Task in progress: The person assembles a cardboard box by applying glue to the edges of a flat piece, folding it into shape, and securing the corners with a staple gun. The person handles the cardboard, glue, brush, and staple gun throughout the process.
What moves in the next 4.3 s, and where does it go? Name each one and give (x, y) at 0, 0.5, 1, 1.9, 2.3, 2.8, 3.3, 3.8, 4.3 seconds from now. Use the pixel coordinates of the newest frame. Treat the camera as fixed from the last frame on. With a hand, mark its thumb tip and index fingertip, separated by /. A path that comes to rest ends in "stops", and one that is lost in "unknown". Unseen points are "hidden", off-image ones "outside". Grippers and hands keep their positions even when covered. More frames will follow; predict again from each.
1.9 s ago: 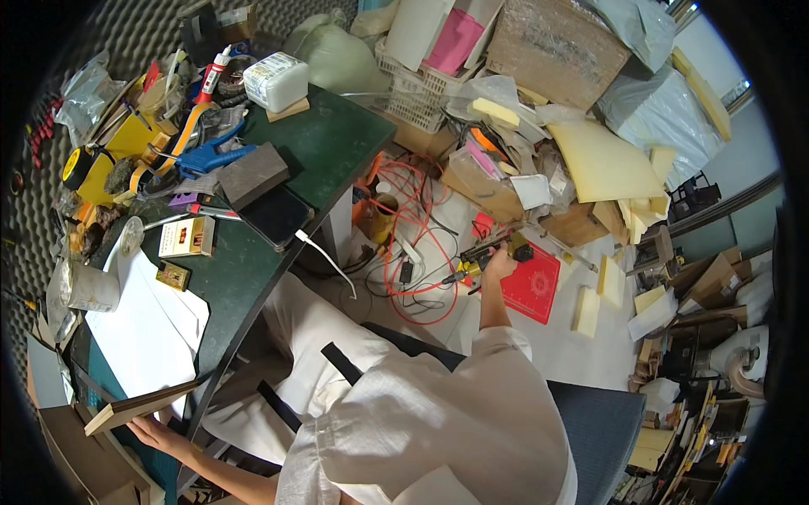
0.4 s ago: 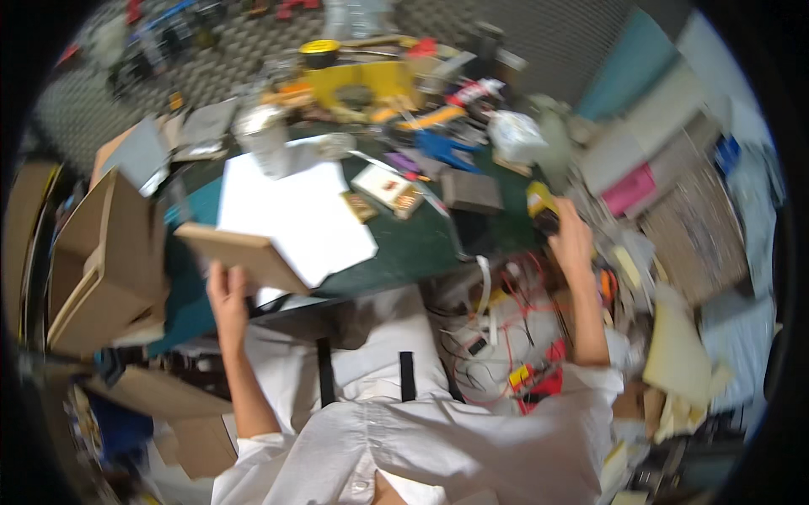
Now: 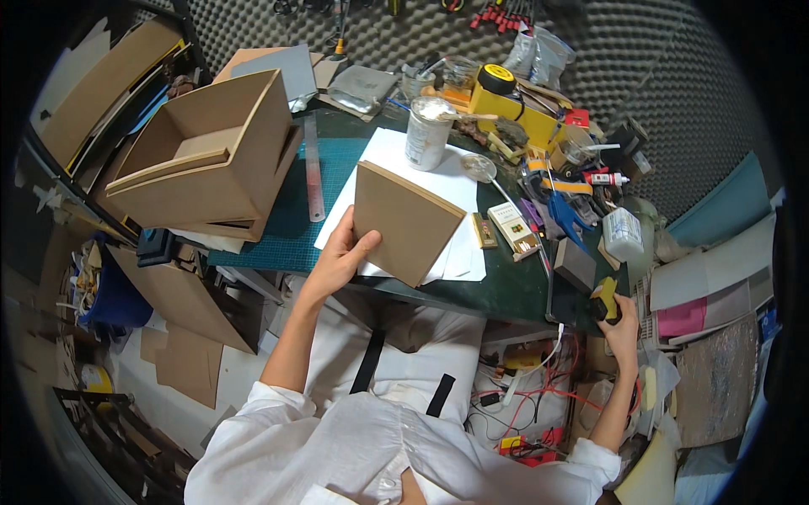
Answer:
wooden-handled glue brush: (464, 116) (464, 116) (464, 116) (454, 125) (449, 128) (450, 119) (446, 102) (450, 62) (444, 97)
short brown cardboard panel: (403, 225) (384, 220) (382, 216) (378, 218) (379, 258) stops
short brown cardboard panel: (406, 221) (386, 216) (384, 212) (378, 219) (379, 260) stops
left hand: (379, 232)/(379, 206) (364, 231)/(360, 206) (369, 227)/(361, 202) (369, 220)/(363, 204) (421, 176)/(387, 120) (440, 164)/(428, 121) stops
right hand: (604, 319)/(616, 296) (407, 241)/(422, 190) (494, 164)/(466, 151) (462, 123)/(460, 127) (456, 126)/(457, 131) (464, 105)/(464, 123) (450, 82)/(457, 103) (453, 31)/(470, 53) (450, 78)/(461, 103)

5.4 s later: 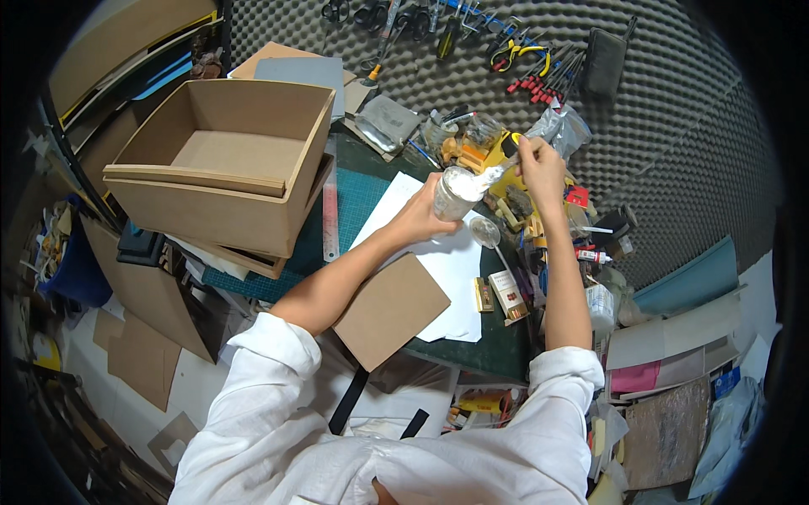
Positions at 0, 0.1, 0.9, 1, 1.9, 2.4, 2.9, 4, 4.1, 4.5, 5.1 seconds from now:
wooden-handled glue brush: (503, 167) (504, 162) (501, 172) (510, 179) (584, 480) (552, 487) (537, 503) (601, 421) (590, 404) (487, 295) (526, 298)
jar of white glue: (455, 194) (456, 194) (454, 192) (456, 196) (424, 172) stops
short brown cardboard panel: (391, 311) (391, 311) (391, 311) (391, 311) (391, 311) (391, 311) (391, 311) (391, 311) (391, 311) (388, 309) (404, 272)
short brown cardboard panel: (391, 313) (391, 313) (391, 313) (391, 313) (391, 313) (391, 313) (391, 313) (391, 313) (391, 313) (389, 313) (406, 268)
left hand: (459, 224)/(454, 177) (459, 223)/(453, 177) (457, 223)/(453, 177) (459, 227)/(454, 181) (513, 463)/(508, 461) (496, 380)/(493, 374) (492, 378)/(488, 376) (511, 401)/(516, 383) (454, 310)/(431, 269) (415, 309)/(381, 257) (398, 262)/(386, 238)
right hand: (521, 136)/(520, 155) (519, 136)/(517, 156) (518, 160)/(512, 164) (534, 165)/(529, 168) (577, 500)/(576, 490) (551, 503)/(548, 497) outside (597, 445)/(589, 436) (590, 432)/(583, 418) (505, 320)/(488, 311) (552, 335)/(538, 323)

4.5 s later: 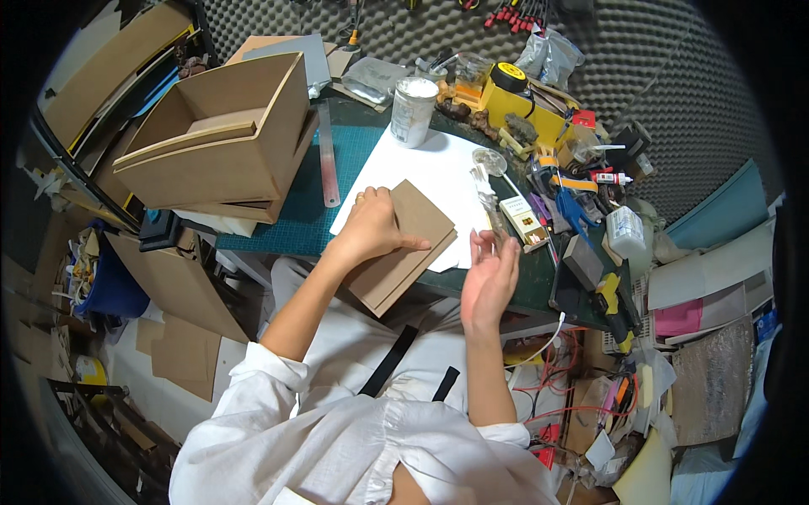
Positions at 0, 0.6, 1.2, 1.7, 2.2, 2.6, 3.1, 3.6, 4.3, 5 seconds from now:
wooden-handled glue brush: (493, 217) (530, 209) (534, 226) (493, 214) (492, 192) (461, 203) (488, 199) (442, 198) (448, 205) (468, 199)
short brown cardboard panel: (396, 247) (387, 191) (412, 195) (425, 204) (417, 205) stops
short brown cardboard panel: (398, 251) (388, 186) (412, 191) (424, 201) (416, 202) stops
left hand: (424, 245)/(385, 199) (383, 185)/(369, 166) (407, 209)/(401, 190) (413, 224)/(410, 208) (411, 223)/(407, 206) (408, 219)/(405, 198) (406, 218)/(404, 203) (410, 224)/(403, 216) (412, 221)/(405, 216) (411, 216)/(406, 211)
right hand: (517, 242)/(498, 235) (565, 246)/(548, 235) (574, 255)/(565, 256) (530, 240)/(542, 245) (512, 204)/(530, 225) (480, 218)/(500, 235) (510, 213)/(523, 228) (458, 220)/(476, 224) (467, 224)/(484, 234) (485, 219)/(501, 230)

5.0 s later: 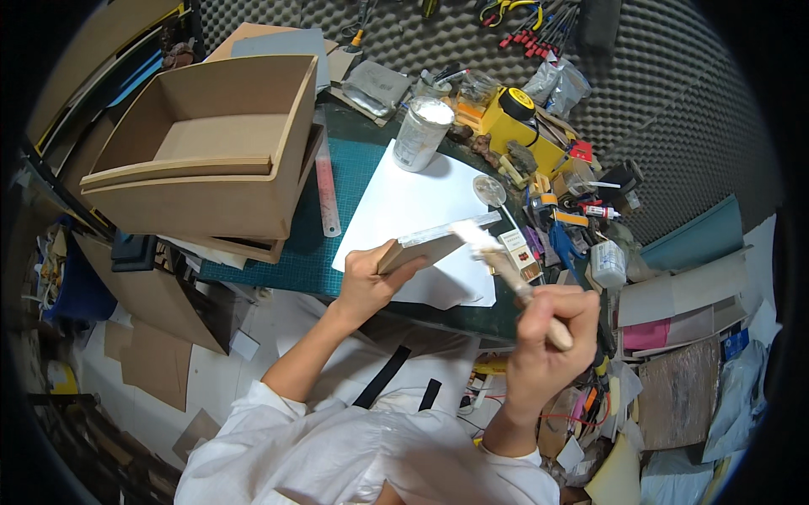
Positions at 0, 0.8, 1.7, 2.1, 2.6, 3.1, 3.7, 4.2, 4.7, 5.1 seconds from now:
wooden-handled glue brush: (508, 273) (554, 262) (559, 255) (565, 244) (566, 240) (556, 227) (553, 225) (559, 225) (546, 231) (533, 227)
short brown cardboard panel: (435, 247) (437, 245) (457, 254) (465, 272) (477, 321) (475, 310) (483, 306) (487, 326) (483, 336) (473, 344)
short brown cardboard panel: (434, 242) (436, 240) (458, 256) (466, 269) (477, 316) (474, 305) (482, 301) (488, 321) (484, 331) (473, 339)
left hand: (423, 259)/(417, 251) (419, 262)/(415, 249) (425, 217)/(448, 225) (435, 313)/(492, 274) (433, 322)/(480, 298) (428, 315)/(468, 291) (449, 319)/(473, 286) (455, 328)/(459, 277) (443, 328)/(451, 309) (425, 322)/(464, 311)
right hand: (525, 297)/(536, 306) (562, 277)/(567, 288) (508, 289)/(538, 284) (549, 265)/(563, 258) (560, 297)/(555, 272) (553, 280)/(551, 255) (543, 285)/(551, 253) (553, 317)/(552, 279) (536, 323)/(538, 289) (548, 312)/(534, 274)

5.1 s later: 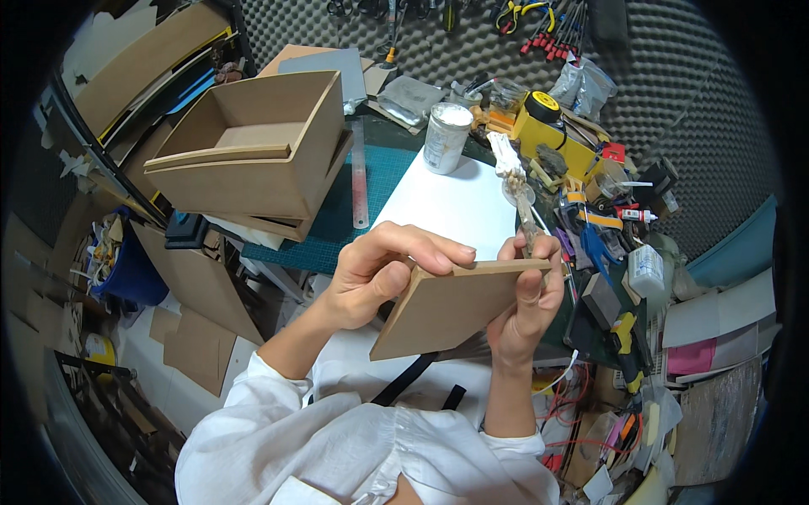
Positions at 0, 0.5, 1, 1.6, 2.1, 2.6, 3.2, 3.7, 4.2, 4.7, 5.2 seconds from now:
wooden-handled glue brush: (520, 198) (511, 196) (563, 198) (558, 286) (530, 292) (489, 319) (499, 305) (512, 303) (555, 275) (560, 267) (547, 154)
short brown cardboard panel: (451, 307) (447, 308) (446, 277) (454, 231) (465, 234) (464, 232) (464, 229) (464, 231) (462, 231) (460, 231) (390, 247)
short brown cardboard panel: (451, 302) (447, 303) (444, 271) (453, 224) (464, 227) (463, 225) (462, 222) (463, 225) (461, 225) (459, 224) (388, 240)
left hand: (395, 271)/(436, 267) (397, 282)/(439, 262) (427, 304)/(447, 264) (416, 239)/(459, 209) (432, 245)/(471, 213) (438, 246)/(469, 214) (437, 244)/(468, 209) (435, 244)/(468, 210) (438, 246)/(465, 209) (435, 243)/(464, 210) (374, 265)/(387, 230)
right hand: (533, 281)/(533, 252) (526, 276)/(526, 249) (558, 261)/(558, 255) (568, 336)/(574, 309) (523, 322)/(546, 320) (485, 347)/(508, 348) (478, 348)/(506, 341) (510, 322)/(534, 322) (550, 305)/(569, 302) (559, 296)/(575, 294) (561, 170)/(562, 170)

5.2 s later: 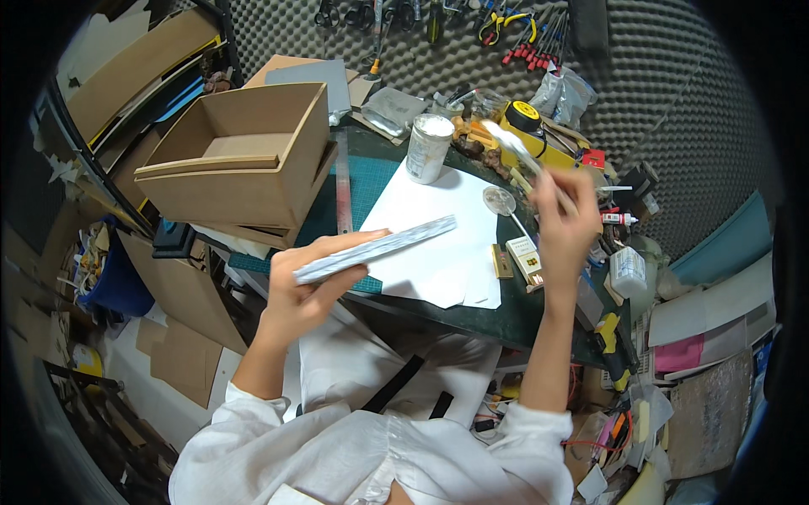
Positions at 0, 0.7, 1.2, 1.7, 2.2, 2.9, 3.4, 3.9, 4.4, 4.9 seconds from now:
wooden-handled glue brush: (530, 162) (481, 133) (457, 121) stops
short brown cardboard panel: (377, 252) (292, 296) (279, 287) (261, 231) (282, 212) (306, 189) (283, 143) (271, 133) (409, 251) (389, 256)
short brown cardboard panel: (375, 246) (300, 291) (288, 281) (262, 226) (281, 206) (305, 184) (278, 131) (264, 122) (281, 138) (281, 138)
long brown cardboard panel: (207, 165) (207, 165) (198, 148) (435, 210) (587, 274) (582, 288) (582, 288) (588, 290) (534, 296) (483, 254)
long brown cardboard panel: (207, 160) (207, 160) (198, 143) (431, 208) (586, 277) (580, 290) stops
left hand: (361, 271)/(374, 236) (268, 281)/(278, 260) (255, 273)/(260, 252) (244, 203)/(251, 192) (261, 182)/(268, 174) (333, 117)/(324, 111) (305, 96)/(292, 93) (299, 119)/(287, 77) (387, 294)/(466, 185) (422, 275)/(438, 250)
right hand: (544, 176)/(545, 177) (286, 137)/(304, 117) (195, 128)/(218, 122) unknown

